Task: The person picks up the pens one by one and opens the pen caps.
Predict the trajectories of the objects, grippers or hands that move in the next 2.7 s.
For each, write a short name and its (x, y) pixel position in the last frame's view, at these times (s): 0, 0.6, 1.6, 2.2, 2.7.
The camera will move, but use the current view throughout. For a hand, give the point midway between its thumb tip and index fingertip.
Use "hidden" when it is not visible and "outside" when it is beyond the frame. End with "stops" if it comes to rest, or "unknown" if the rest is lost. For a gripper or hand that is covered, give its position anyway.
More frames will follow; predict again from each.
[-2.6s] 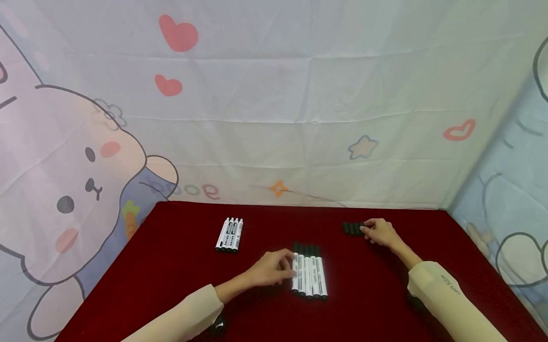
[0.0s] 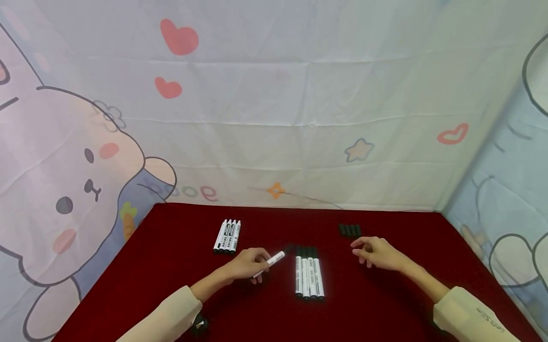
white marker pen: (269, 264) (271, 259) (288, 272) (289, 277) (294, 276)
black pen cap: (289, 250) (295, 252) (313, 276) (313, 281) (316, 280)
left hand: (269, 259) (271, 253) (286, 266) (294, 276) (295, 274)
right hand: (346, 245) (337, 251) (308, 271) (305, 277) (310, 280)

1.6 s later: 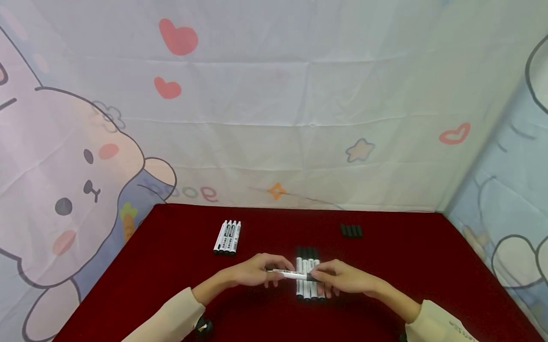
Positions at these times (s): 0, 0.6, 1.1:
left hand: (287, 267) (295, 277) (296, 276)

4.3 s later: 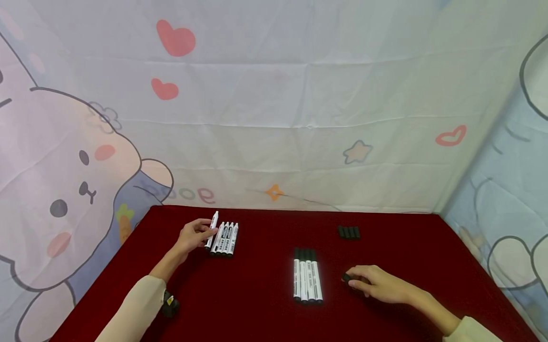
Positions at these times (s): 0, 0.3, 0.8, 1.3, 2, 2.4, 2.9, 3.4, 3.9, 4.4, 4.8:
black pen cap: (347, 278) (347, 279) (348, 280) (348, 280) (349, 281) (352, 274) (358, 259) (364, 241) (366, 228) (364, 228) (362, 230)
left hand: (217, 222) (216, 225) (218, 228) (217, 230) (217, 228) (227, 228) (248, 234) (266, 242) (283, 261) (295, 265) (296, 267)
right hand: (341, 276) (341, 276) (342, 278) (342, 279) (342, 278) (345, 272) (349, 257) (356, 241) (357, 226) stops

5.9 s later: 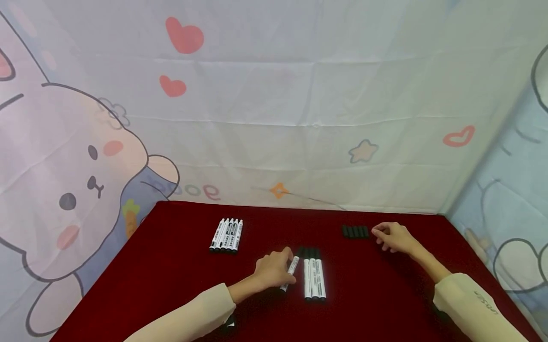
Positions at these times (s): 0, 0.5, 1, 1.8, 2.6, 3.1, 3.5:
white marker pen: (289, 274) (273, 268) (266, 263) (289, 271) (295, 271) (298, 270) hidden
black pen cap: (300, 252) (289, 251) (290, 250) (314, 272) (318, 277) (321, 274) hidden
left hand: (290, 265) (274, 263) (268, 258) (287, 268) (298, 270) (301, 266) unknown
right hand: (365, 227) (353, 243) (342, 253) (312, 268) (309, 274) (313, 274) unknown

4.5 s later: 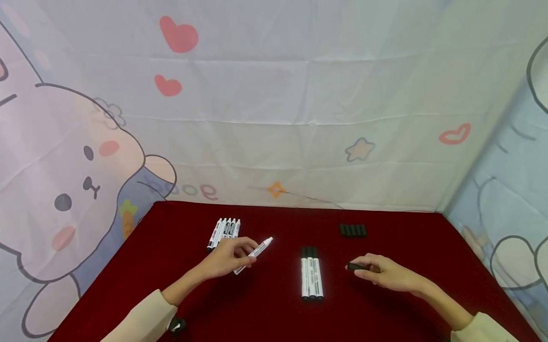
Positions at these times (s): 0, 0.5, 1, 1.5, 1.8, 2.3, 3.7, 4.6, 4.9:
white marker pen: (253, 255) (236, 243) (223, 235) (216, 229) (210, 230) (209, 233) stops
black pen cap: (355, 267) (354, 269) (353, 270) (351, 271) (350, 272) (351, 272) (353, 268) (369, 242) (376, 234)
left hand: (257, 250) (239, 238) (229, 229) (221, 222) (215, 223) (214, 224) (216, 223) (250, 238) (263, 246)
right hand: (346, 264) (346, 265) (346, 267) (344, 268) (343, 269) (344, 270) (345, 266) (360, 240) (366, 232)

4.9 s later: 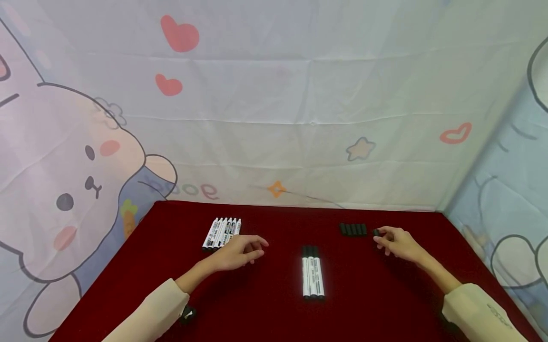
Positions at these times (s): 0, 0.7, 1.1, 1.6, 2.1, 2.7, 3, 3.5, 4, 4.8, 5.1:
white marker pen with black cap: (306, 273) (306, 273) (306, 273) (306, 273) (307, 273) (304, 274) (298, 273) (293, 269) (282, 261) (289, 262) (295, 268)
left hand: (264, 245) (284, 258) (287, 261) (299, 265) (306, 268) (304, 270) (297, 272) (288, 270) (279, 260) (280, 259) (285, 265)
right hand: (367, 231) (363, 223) (362, 222) (361, 223) (363, 222) (363, 227) (359, 230) (352, 237) (349, 242) (334, 253) (323, 260)

